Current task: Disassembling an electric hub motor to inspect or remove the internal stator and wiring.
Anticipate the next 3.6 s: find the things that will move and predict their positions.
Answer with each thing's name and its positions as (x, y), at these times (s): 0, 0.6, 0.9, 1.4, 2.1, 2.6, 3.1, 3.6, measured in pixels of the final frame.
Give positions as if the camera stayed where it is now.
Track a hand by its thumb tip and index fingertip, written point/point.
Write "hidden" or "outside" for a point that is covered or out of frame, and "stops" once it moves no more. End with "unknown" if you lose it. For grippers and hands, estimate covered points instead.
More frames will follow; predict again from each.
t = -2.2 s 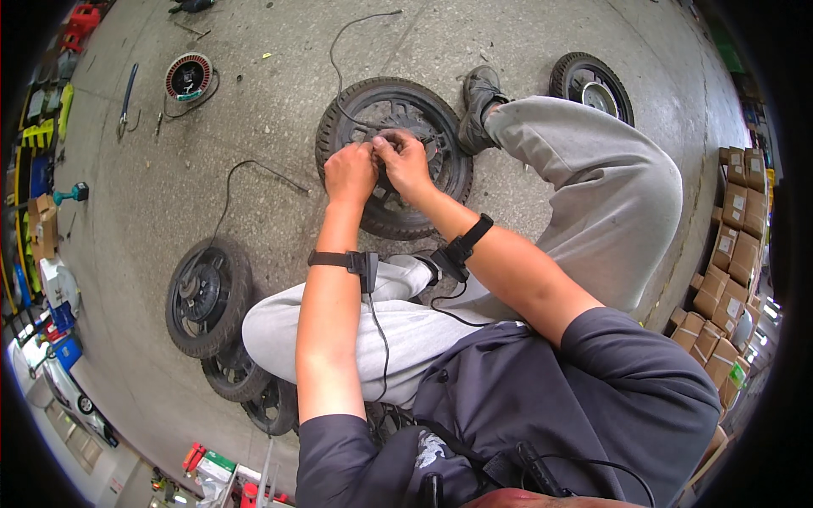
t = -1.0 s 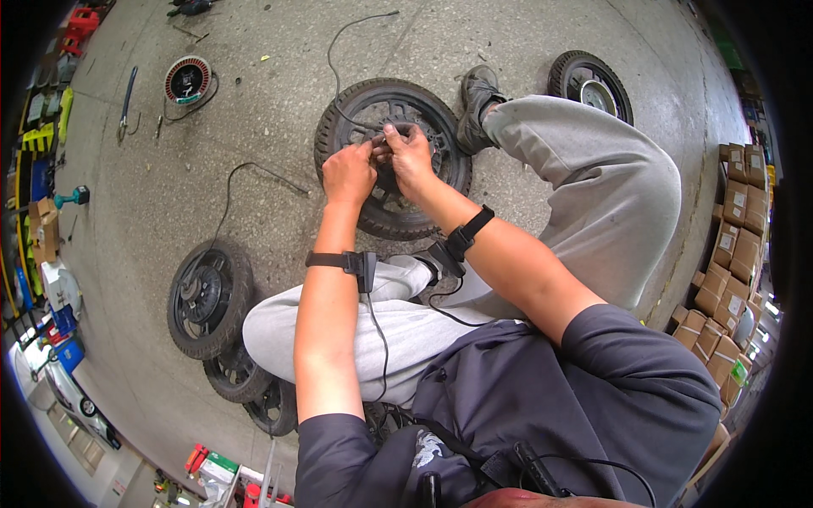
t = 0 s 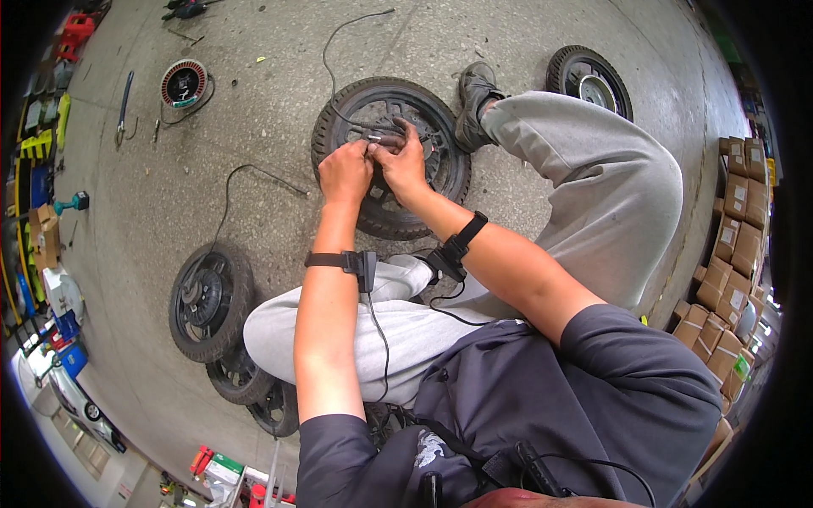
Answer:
small silver tool bit: (392, 115) (406, 89) hidden hidden hidden hidden hidden hidden
left hand: (366, 150)/(364, 149) (364, 150)/(358, 152) (298, 134)/(313, 138) (321, 143)/(314, 148) stops
right hand: (375, 145)/(391, 123) (397, 94)/(401, 88) (400, 95)/(398, 101) (398, 98)/(400, 102) (396, 103)/(402, 100) (406, 111)/(397, 105) (409, 106)/(409, 100) (402, 108)/(409, 100)

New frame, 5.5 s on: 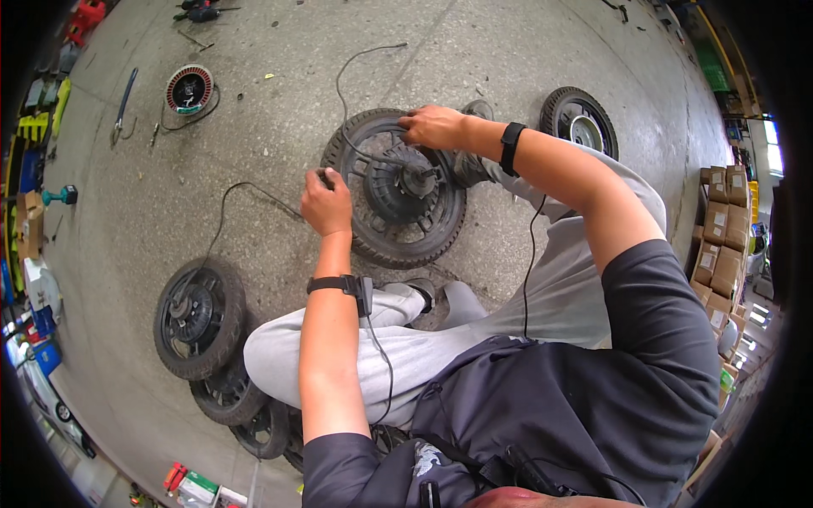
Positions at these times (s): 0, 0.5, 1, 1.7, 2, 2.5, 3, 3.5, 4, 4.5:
left hand: (329, 169)/(324, 174) (329, 169)/(323, 174) (329, 170)/(324, 173) (330, 169)/(323, 175) (332, 169)/(327, 175) (333, 168)/(329, 175) (334, 169)/(329, 175) (333, 169)/(326, 174) (309, 177)/(307, 182) (307, 205)/(321, 209)
right hand: (408, 146)/(412, 139) (403, 146)/(394, 135) (399, 144)/(406, 143) (403, 147)/(396, 144) (409, 146)/(410, 142) (406, 159)/(405, 151) (403, 148)/(398, 148) (398, 149)/(390, 147) (390, 151)/(389, 145) (389, 151)/(393, 144)

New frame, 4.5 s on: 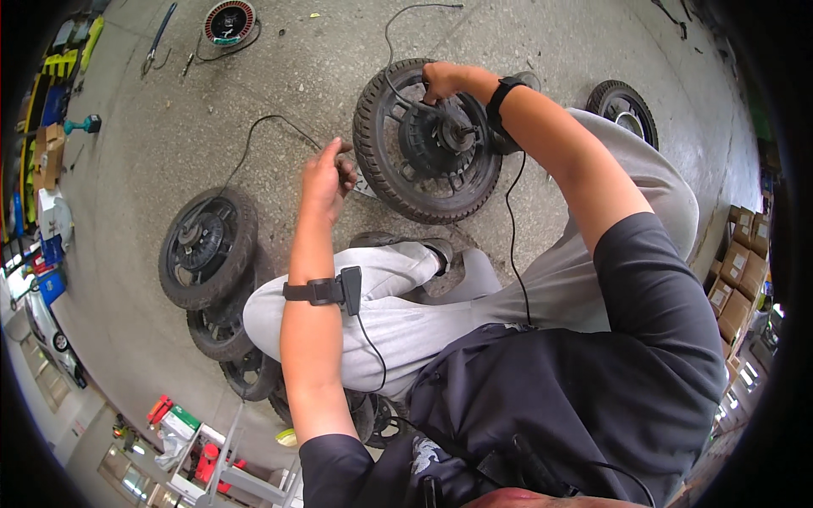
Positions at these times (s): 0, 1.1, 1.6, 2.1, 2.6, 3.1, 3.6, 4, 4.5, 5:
black wheel with tire and motor housing: (427, 141) (427, 141) (420, 137) (423, 82) (428, 86) (428, 76) (428, 88) (427, 97) (421, 85) (422, 92)
motor stator with cover, axle and cable: (437, 137) (437, 137) (424, 136) (428, 83) (431, 87) (433, 77) (432, 85) (430, 95) (428, 83) (421, 72)
left hand: (336, 140)/(350, 147) (367, 126)/(342, 142) (359, 137)/(352, 147) (326, 87)/(342, 103) (330, 91)/(349, 104) (327, 80)/(345, 90) (333, 84)/(348, 98) (348, 84)/(355, 98) (346, 81)/(334, 107) (335, 129)/(329, 131)
right hand: (430, 103)/(436, 97) (494, 76)/(492, 84) (483, 104)/(485, 127) (501, 46)/(511, 76) (506, 54)/(515, 84) (510, 48)/(519, 78) (504, 51)/(515, 79) (492, 61)/(507, 80) (485, 48)/(500, 65) (513, 50)/(513, 55)

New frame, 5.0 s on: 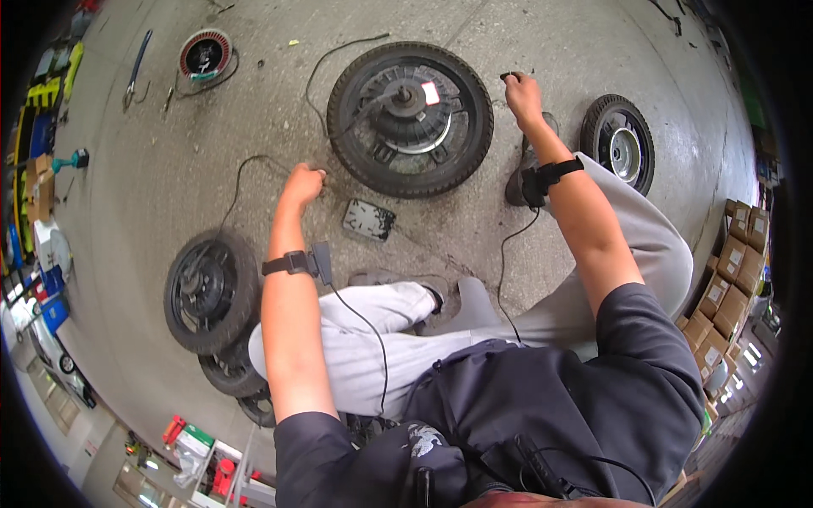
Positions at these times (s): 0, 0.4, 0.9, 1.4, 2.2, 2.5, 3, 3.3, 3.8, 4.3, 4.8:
motor stator with cover, axle and cable: (410, 109) (410, 109) (410, 109) (409, 110) (426, 90) (539, 45) (551, 147) (404, 277) (278, 355) (320, 272) hidden
left hand: (324, 171)/(319, 171) (353, 215)/(350, 217) (354, 213)/(356, 210) (239, 196)/(255, 191) (195, 181)/(207, 171) (207, 173)/(218, 170) (523, 387)/(492, 249) (462, 413)/(408, 347) (389, 472)/(250, 448) (398, 409)/(263, 362) (266, 459)/(170, 336)
right hand: (506, 75)/(506, 78) (473, 190)/(473, 197) (440, 224)/(446, 224) (408, 84)/(425, 57) (418, 104)/(441, 66) (582, 39)/(538, 41) (683, 201)/(579, 223) (534, 381)/(397, 448) (318, 400)/(274, 447) (358, 321)/(297, 370) unknown

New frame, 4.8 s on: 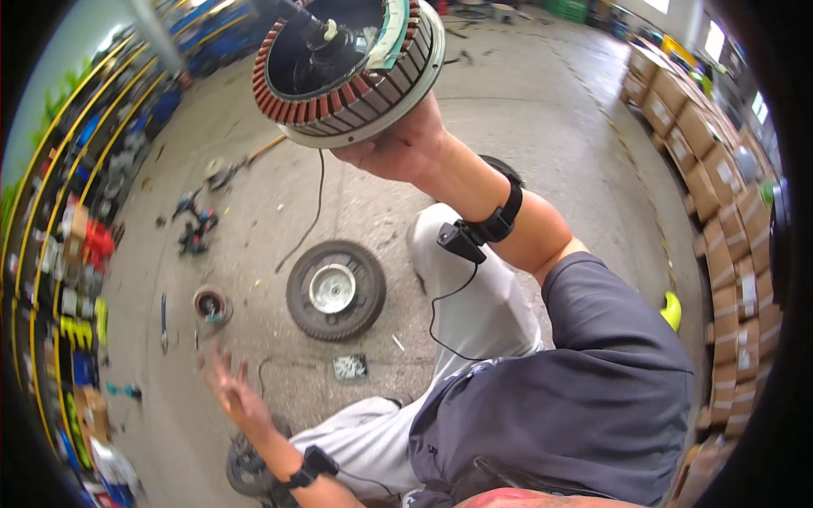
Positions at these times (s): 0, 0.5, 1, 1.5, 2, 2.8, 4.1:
motor stator with cover, axle and cable: (348, 63) (615, 164) (617, 245) (604, 243) (577, 226) (560, 227) (557, 236)
left hand: (225, 387)/(202, 354) (201, 350)/(211, 335) (193, 315)/(205, 301) (201, 316)/(207, 303) (566, 232)/(562, 206) (567, 231)/(569, 219) (566, 237)/(570, 219)
right hand: (388, 47)/(329, 64) (653, 162)/(624, 142) (637, 237)/(624, 222) (634, 237)/(622, 217) (624, 221)/(585, 199) (615, 215)/(571, 203) (606, 227)/(574, 210)

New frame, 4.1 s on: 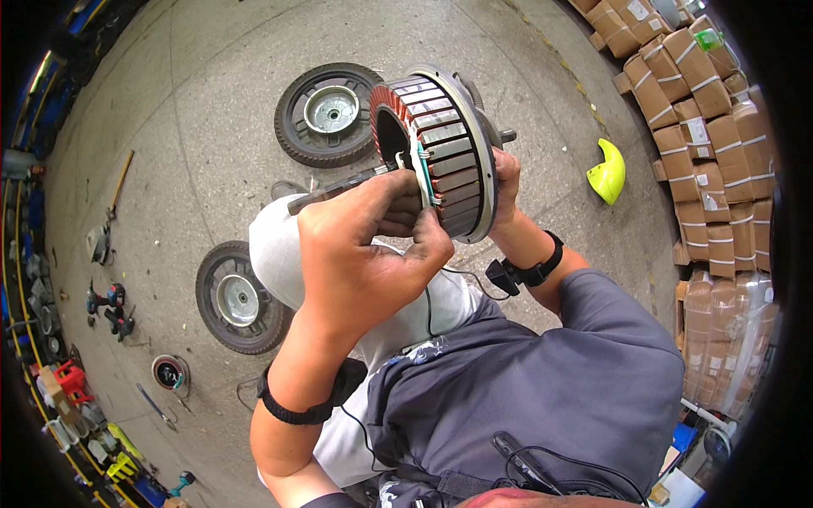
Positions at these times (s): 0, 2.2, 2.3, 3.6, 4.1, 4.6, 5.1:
left hand: (428, 215)/(424, 182) (456, 221)/(434, 179) (456, 221)/(434, 181) (458, 246)/(417, 155) (462, 238)/(396, 177) (447, 225)/(416, 200) (451, 226)/(413, 182)
right hand: (505, 145)/(439, 131) (521, 140)/(440, 130) (520, 140)/(439, 130) (507, 148)/(427, 140) (518, 144)/(423, 138) (511, 140)/(420, 129) (515, 134)/(417, 131)

